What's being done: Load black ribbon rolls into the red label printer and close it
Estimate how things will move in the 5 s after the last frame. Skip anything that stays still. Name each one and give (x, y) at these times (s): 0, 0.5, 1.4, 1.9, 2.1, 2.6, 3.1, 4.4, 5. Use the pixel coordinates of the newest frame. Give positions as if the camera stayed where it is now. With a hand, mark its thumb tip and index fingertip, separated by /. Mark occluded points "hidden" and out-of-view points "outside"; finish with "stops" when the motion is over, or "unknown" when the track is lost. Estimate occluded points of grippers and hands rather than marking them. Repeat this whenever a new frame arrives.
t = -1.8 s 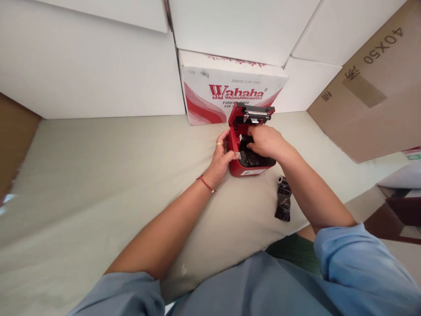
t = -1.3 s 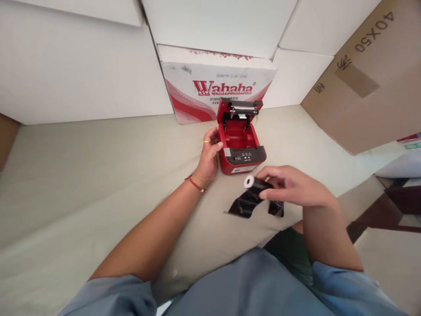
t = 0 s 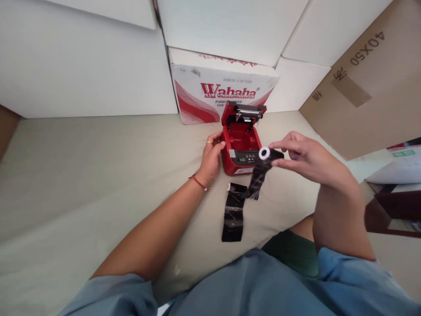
black ribbon roll: (264, 164) (241, 143) (243, 146) (240, 144) (240, 143) (240, 151) (240, 158) (241, 149) (279, 155)
left hand: (225, 141)/(221, 134) (225, 140)/(223, 134) (247, 167)/(248, 156) (247, 171)/(257, 166) (248, 171)/(257, 167) (244, 168)/(254, 161) (232, 150)/(229, 132) (232, 152)/(221, 128) (231, 152)/(223, 128)
right hand: (270, 162)/(263, 151) (243, 142)/(238, 136) (255, 173)/(244, 160) (274, 114)/(266, 103) (262, 100)/(251, 99) (253, 155)/(246, 144) (252, 155)/(246, 145) (246, 143)/(239, 142) (284, 155)/(278, 151)

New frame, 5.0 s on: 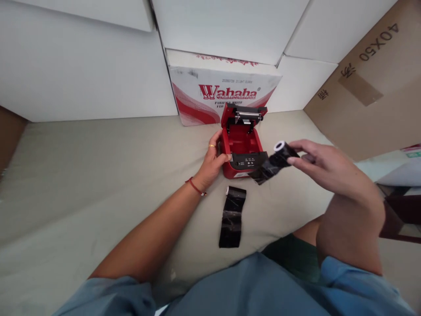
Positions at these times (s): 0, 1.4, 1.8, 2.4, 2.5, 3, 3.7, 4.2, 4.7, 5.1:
black ribbon roll: (233, 212) (242, 143) (240, 143) (241, 151) (242, 151) (241, 148) (244, 155) (246, 161) stops
black ribbon roll: (279, 159) (273, 201) stops
left hand: (230, 154)/(223, 129) (231, 155)/(224, 130) (231, 155)/(224, 129) (229, 152)/(223, 131) (228, 153)/(222, 133) (243, 174)/(253, 168) (240, 169)/(246, 154) (232, 153)/(228, 131) (227, 153)/(213, 124) (232, 157)/(217, 125)
right hand: (284, 159)/(279, 153) (247, 141)/(241, 133) (242, 142)/(237, 134) (254, 180)/(243, 166) (254, 181)/(243, 168) (267, 130)/(261, 116) (253, 155)/(246, 146) (253, 154)/(245, 146) (257, 173)/(245, 170) (258, 173)/(246, 169)

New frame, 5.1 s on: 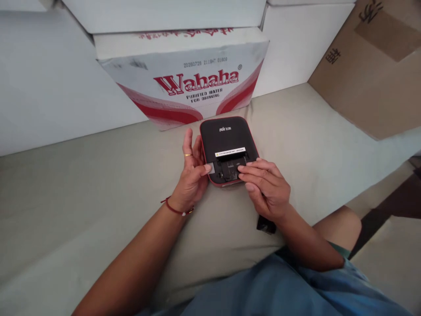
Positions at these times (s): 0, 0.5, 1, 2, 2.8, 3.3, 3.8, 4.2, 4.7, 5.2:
black ribbon roll: (231, 170) (231, 170) (231, 170) (258, 152) (292, 175) stops
black ribbon roll: (266, 224) (266, 224) (266, 224) (266, 224) (268, 203) (234, 155) (226, 147) (217, 160) (222, 158) (223, 153)
left hand: (214, 168)/(192, 128) (215, 167)/(196, 130) (214, 168)/(202, 131) (213, 166)/(202, 131) (213, 167)/(203, 131) (215, 164)/(204, 131) (217, 162)/(205, 130) (215, 165)/(204, 131) (210, 162)/(201, 136) (235, 181)/(247, 173)
right hand: (247, 183)/(232, 179) (247, 176)/(236, 179) (223, 138)/(234, 152) (262, 150)/(256, 140) (273, 193)/(268, 186) (240, 148)/(231, 138) (230, 143)/(223, 135) (237, 189)/(224, 175) (248, 191)/(230, 179) (256, 132)/(249, 117)

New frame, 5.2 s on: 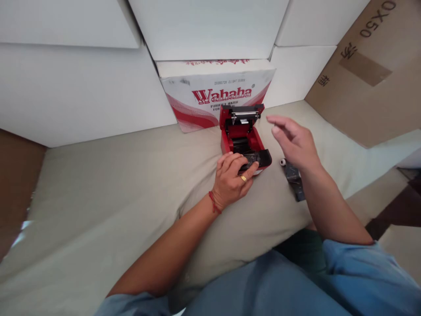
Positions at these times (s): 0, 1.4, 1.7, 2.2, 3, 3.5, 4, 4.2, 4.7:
black ribbon roll: (241, 147) (247, 159) (247, 159) (247, 159) (243, 152) (244, 145) (278, 164) (274, 176) (274, 176)
left hand: (248, 173)/(259, 165) (226, 156)/(231, 139) (230, 156)/(222, 132) (231, 157)/(215, 128) (231, 161)/(222, 133) stops
right hand: (270, 130)/(262, 120) (257, 160)/(249, 145) (257, 160)/(249, 143) (256, 174)/(247, 171) (245, 141)/(239, 142) (247, 146)/(242, 141) (280, 160)/(275, 160) (287, 150)/(281, 149) (295, 170)/(287, 166)

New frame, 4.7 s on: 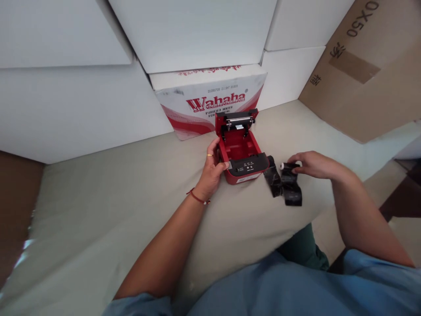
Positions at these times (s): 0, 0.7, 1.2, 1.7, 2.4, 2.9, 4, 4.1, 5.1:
black ribbon roll: (290, 178) (238, 151) (233, 151) (235, 158) (241, 155) (240, 156) (244, 166) stops
left hand: (230, 164)/(220, 138) (231, 162)/(220, 138) (231, 162)/(221, 137) (231, 162)/(221, 137) (244, 176)/(254, 168) (243, 176)/(253, 170) (227, 162)/(215, 141) (225, 160)/(207, 136) (227, 162)/(213, 138)
right hand: (293, 169)/(286, 166) (246, 145)/(237, 139) (239, 146)/(234, 140) (254, 181)/(243, 170) (261, 161)/(251, 157) (254, 111)/(243, 120) (250, 167)/(245, 151) (250, 171)/(244, 156) (252, 160)/(249, 168)

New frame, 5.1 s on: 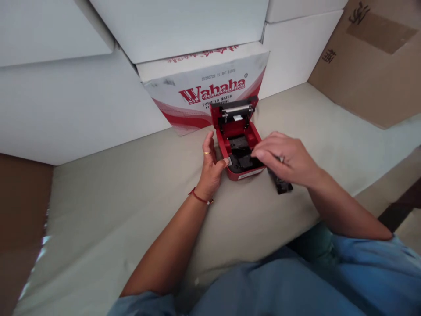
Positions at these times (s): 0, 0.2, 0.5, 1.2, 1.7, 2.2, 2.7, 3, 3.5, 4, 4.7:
black ribbon roll: (240, 149) (240, 149) (241, 153) (264, 148) (288, 212) stops
black ribbon roll: (282, 182) (282, 182) (282, 182) (282, 182) (282, 182) (278, 178) (239, 148) (234, 147) (231, 159) (235, 159) (238, 151)
left hand: (227, 158)/(211, 133) (227, 156)/(213, 133) (228, 156)/(217, 133) (228, 157)/(217, 134) (222, 152)/(217, 137) (223, 150)/(218, 137) (224, 150)/(218, 138) (224, 149)/(218, 138) (225, 149)/(219, 138) (226, 163)/(221, 148) (250, 172)/(262, 165)
right hand: (251, 156)/(250, 164) (241, 137)/(242, 143) (234, 140)/(235, 140) (273, 136)/(270, 136) (290, 148)/(286, 147) (286, 165)/(279, 159) (248, 141)/(241, 133) (240, 137)/(238, 135) (242, 142)/(238, 141) (258, 172)/(245, 168) (238, 102)/(233, 98)

